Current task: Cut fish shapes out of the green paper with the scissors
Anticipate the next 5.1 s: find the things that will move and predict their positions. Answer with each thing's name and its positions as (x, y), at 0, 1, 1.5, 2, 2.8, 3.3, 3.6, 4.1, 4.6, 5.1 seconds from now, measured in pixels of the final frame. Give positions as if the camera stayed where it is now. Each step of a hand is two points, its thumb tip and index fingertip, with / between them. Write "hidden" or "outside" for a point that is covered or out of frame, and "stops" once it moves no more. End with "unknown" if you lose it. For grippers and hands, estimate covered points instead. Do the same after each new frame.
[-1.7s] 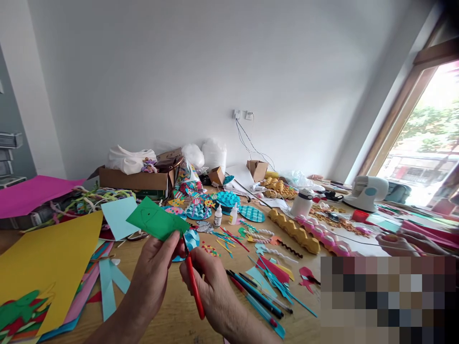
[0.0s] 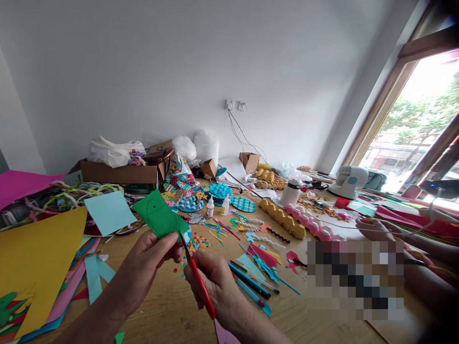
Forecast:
green paper with fish outline: (160, 215) (171, 221) (172, 222) (174, 222) (175, 222) (175, 225) (175, 227) (175, 228) (173, 231) (164, 234)
red-handled scissors: (196, 271) (202, 277) (203, 278) (203, 278) (203, 278) (202, 279) (201, 281) (201, 281) (205, 281) (206, 282)
left hand: (184, 234)/(180, 249) (188, 239)/(184, 249) (187, 243)/(180, 257) (188, 241)/(185, 254) (187, 242)/(183, 253) (181, 238)/(182, 249) (180, 239)/(184, 249) (180, 236)/(178, 247) (187, 236)/(180, 239) (185, 240)/(176, 245)
right hand: (181, 266)/(192, 283) (189, 273)/(201, 286) (189, 274)/(202, 290) (190, 273)/(199, 287) (189, 275)/(201, 288) (188, 277)/(204, 291) (189, 280)/(202, 292) (187, 281)/(204, 291) (185, 268)/(191, 291) (190, 264)/(185, 293)

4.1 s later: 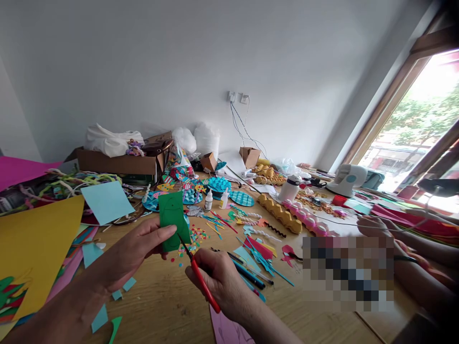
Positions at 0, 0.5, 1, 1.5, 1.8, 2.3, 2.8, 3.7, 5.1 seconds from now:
green paper with fish outline: (173, 218) (171, 221) (162, 224) (177, 235) (180, 252) (172, 259) (175, 259) (175, 261) (177, 263)
red-handled scissors: (198, 270) (203, 271) (204, 272) (217, 265) (210, 272) (206, 275) (209, 276) (208, 279) (207, 282)
left hand: (178, 227)/(176, 237) (185, 226)/(178, 229) (184, 230)/(174, 235) (151, 203)/(173, 205) (184, 235)/(187, 233) (191, 247)/(185, 249) (195, 244)/(186, 252) (187, 251)/(182, 248) (190, 247)/(185, 254)
right hand: (184, 270)/(201, 280) (182, 257)/(188, 279) (188, 254)/(182, 281) (198, 245)/(200, 273) (189, 253)/(194, 276) (184, 265)/(193, 282) (186, 270)/(196, 286) (185, 268)/(195, 287) (189, 278)/(197, 287)

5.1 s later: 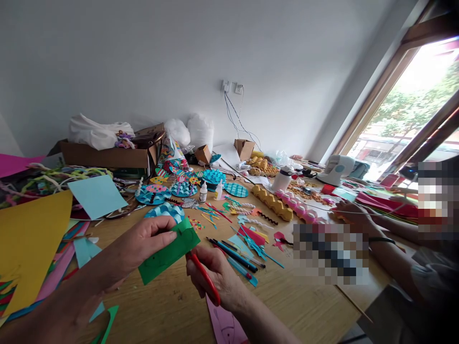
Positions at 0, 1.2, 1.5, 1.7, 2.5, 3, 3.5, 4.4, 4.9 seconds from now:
green paper with fish outline: (170, 252) (185, 221) (176, 227) (171, 228) (167, 222) (172, 225) (173, 225) (171, 226) (168, 229)
red-handled scissors: (202, 269) (206, 257) (200, 263) (199, 265) (201, 265) (204, 264) (204, 265) (204, 267) (201, 270)
left hand: (183, 236)/(178, 243) (195, 228)/(189, 234) (191, 226)/(184, 230) (190, 224)/(180, 223) (185, 223)/(176, 227) (188, 226)/(184, 225) (188, 226)/(185, 226) (187, 229)/(182, 231) (184, 234)/(181, 233)
right hand: (183, 266)/(192, 274) (193, 240)/(193, 260) (188, 246)/(187, 265) (184, 248)/(189, 270) (187, 266)/(194, 275) (190, 263)/(196, 273) (188, 263)/(196, 271) (189, 264)/(197, 274) (187, 268)/(200, 278)

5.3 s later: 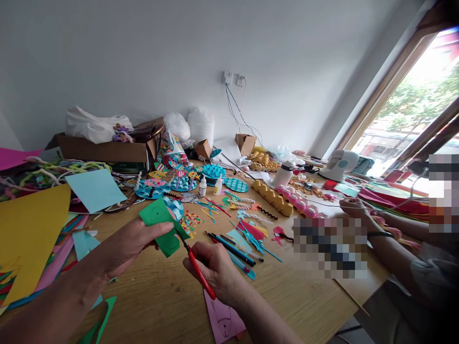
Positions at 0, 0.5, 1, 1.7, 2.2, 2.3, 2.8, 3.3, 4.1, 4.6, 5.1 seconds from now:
green paper with fish outline: (164, 222) (171, 222) (173, 225) (175, 229) (177, 229) (177, 229) (178, 232) (176, 230) (171, 228) (174, 228) (179, 222)
red-handled scissors: (196, 264) (202, 261) (201, 261) (200, 261) (202, 261) (202, 261) (204, 260) (202, 261) (202, 261) (201, 262) (208, 256)
left hand: (179, 221)/(177, 227) (185, 220)/(180, 218) (191, 223)/(179, 230) (193, 223)/(188, 231) (188, 226)/(186, 233) (189, 227)/(191, 234) (192, 232)/(195, 231) (184, 225)/(184, 221) (186, 225)/(180, 226) (190, 222)/(187, 226) (181, 216)/(178, 207)
right hand: (181, 261)/(198, 271) (181, 250)/(189, 266) (185, 248)/(182, 263) (180, 250)/(186, 261) (186, 246)/(183, 260) (187, 244)/(181, 261) (190, 246)/(187, 264) (184, 246)/(187, 265) (183, 249)/(189, 265) (183, 247)/(192, 265) (191, 241)/(193, 259)

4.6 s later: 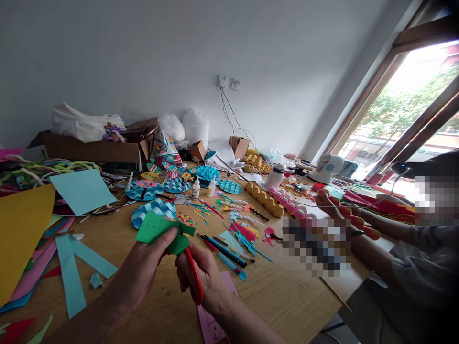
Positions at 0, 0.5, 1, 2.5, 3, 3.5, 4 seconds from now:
green paper with fish outline: (164, 229) (171, 224) (167, 238) (158, 247) (160, 249) stops
red-handled scissors: (191, 264) (199, 258) (197, 263) (194, 271) stops
left hand: (181, 223)/(178, 228) (172, 218)/(170, 209) (169, 225)/(166, 222) (173, 234)/(162, 238) (176, 241)/(161, 241) (176, 238)/(160, 241) (177, 236)/(161, 242)
right hand: (173, 248)/(182, 267) (181, 242)/(184, 262) (176, 252)/(183, 269) (176, 264)/(180, 278) stops

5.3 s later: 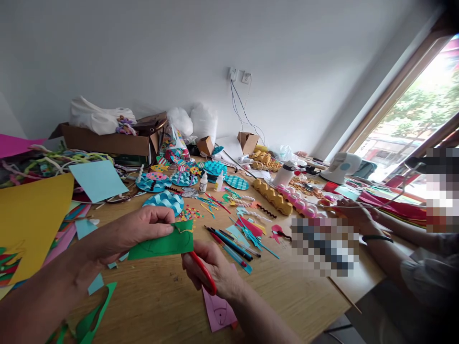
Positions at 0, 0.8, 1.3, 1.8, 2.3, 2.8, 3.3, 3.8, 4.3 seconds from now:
green paper with fish outline: (164, 243) (197, 207) (173, 213) (172, 214) (172, 214) (172, 214) (170, 214) stops
red-handled scissors: (199, 263) (215, 245) (199, 251) (201, 251) (200, 252) stops
left hand: (183, 229)/(167, 234) (186, 213)/(194, 217) (189, 212)/(184, 217) (188, 212)/(182, 216) (190, 213)/(182, 217) (191, 215)/(180, 220) (186, 215)/(182, 213) stops
right hand: (174, 258)/(190, 271) (205, 225)/(202, 246) (183, 239)/(190, 257) (183, 238)/(189, 257) (182, 239)/(190, 257) (183, 240)/(191, 257) (181, 243)/(191, 260) (179, 247)/(192, 261) (181, 249)/(190, 261)

